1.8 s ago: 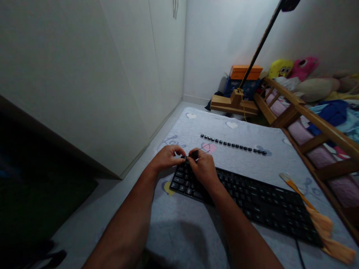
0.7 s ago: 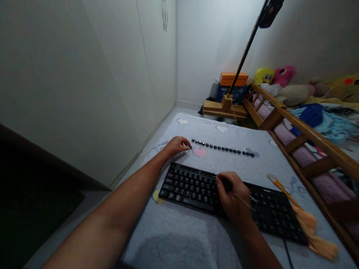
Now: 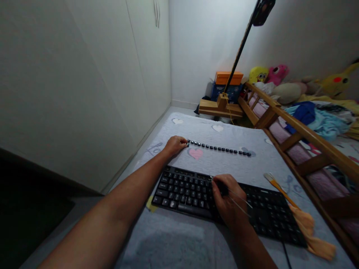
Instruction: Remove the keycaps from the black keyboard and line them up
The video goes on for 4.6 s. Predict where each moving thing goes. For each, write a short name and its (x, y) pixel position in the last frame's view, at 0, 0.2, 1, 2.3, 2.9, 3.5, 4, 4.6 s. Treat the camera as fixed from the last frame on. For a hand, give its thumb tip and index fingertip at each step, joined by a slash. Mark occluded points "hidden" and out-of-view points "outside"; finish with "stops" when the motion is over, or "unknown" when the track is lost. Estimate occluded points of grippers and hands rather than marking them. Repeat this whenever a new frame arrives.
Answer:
metal wire keycap puller: (232, 197) (231, 197) (231, 197) (191, 163) (186, 174) (186, 176) (184, 178) (187, 174)
left hand: (186, 146)/(188, 144) (186, 146)/(188, 143) (186, 146)/(187, 143) (169, 161)/(174, 159) stops
right hand: (215, 183)/(213, 182) (215, 183)/(213, 182) (215, 183)/(213, 182) (177, 175)/(176, 173) (179, 176)/(174, 174) (176, 178)/(173, 176) (173, 178)/(171, 180) (175, 174)/(174, 176)

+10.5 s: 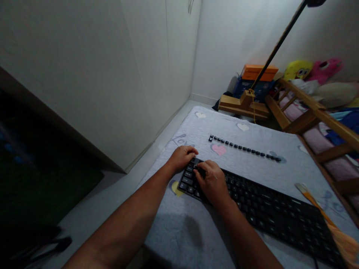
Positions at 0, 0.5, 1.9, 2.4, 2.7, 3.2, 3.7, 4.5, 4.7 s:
metal wire keycap puller: (206, 171) (208, 169) (209, 155) (210, 163) (210, 168) (209, 170) (207, 167) (211, 170) (214, 169)
right hand: (196, 170)/(196, 171) (197, 169)/(197, 168) (198, 163)/(196, 162) (198, 167)/(195, 167) (200, 169)/(196, 167) (198, 169)/(196, 167) (197, 169)/(195, 167) (199, 168)/(196, 167) (204, 166)/(199, 167)

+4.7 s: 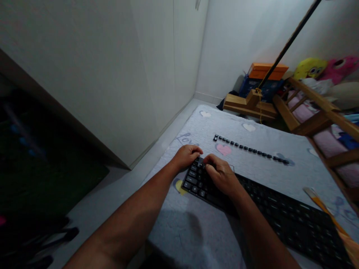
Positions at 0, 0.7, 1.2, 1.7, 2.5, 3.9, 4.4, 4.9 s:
metal wire keycap puller: (219, 169) (216, 173) (215, 172) (215, 170) (216, 164) (215, 166) (215, 159) (220, 157)

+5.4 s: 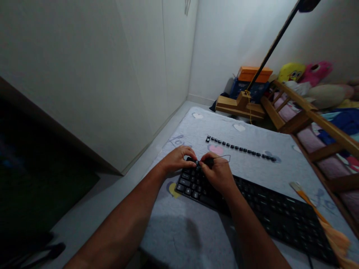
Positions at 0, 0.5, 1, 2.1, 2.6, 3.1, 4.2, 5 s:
black keycap: (197, 163) (201, 159) (201, 158) (211, 141) stops
metal wire keycap puller: (215, 159) (221, 158) (215, 154) (211, 136) (211, 136) (235, 133) (210, 175) (212, 178)
left hand: (196, 166)/(197, 163) (201, 162)/(202, 159) (201, 161)/(202, 157) (195, 153)/(197, 150) (196, 154)/(197, 151) (194, 154)/(197, 152) (193, 160)/(198, 159) (192, 159)/(198, 159)
right hand: (202, 163)/(201, 163) (215, 157)/(208, 159) (205, 160)/(201, 157) (213, 143)/(212, 142) (214, 143)/(212, 142) (227, 135)/(219, 137) (200, 175)/(198, 171) (203, 175)/(202, 174)

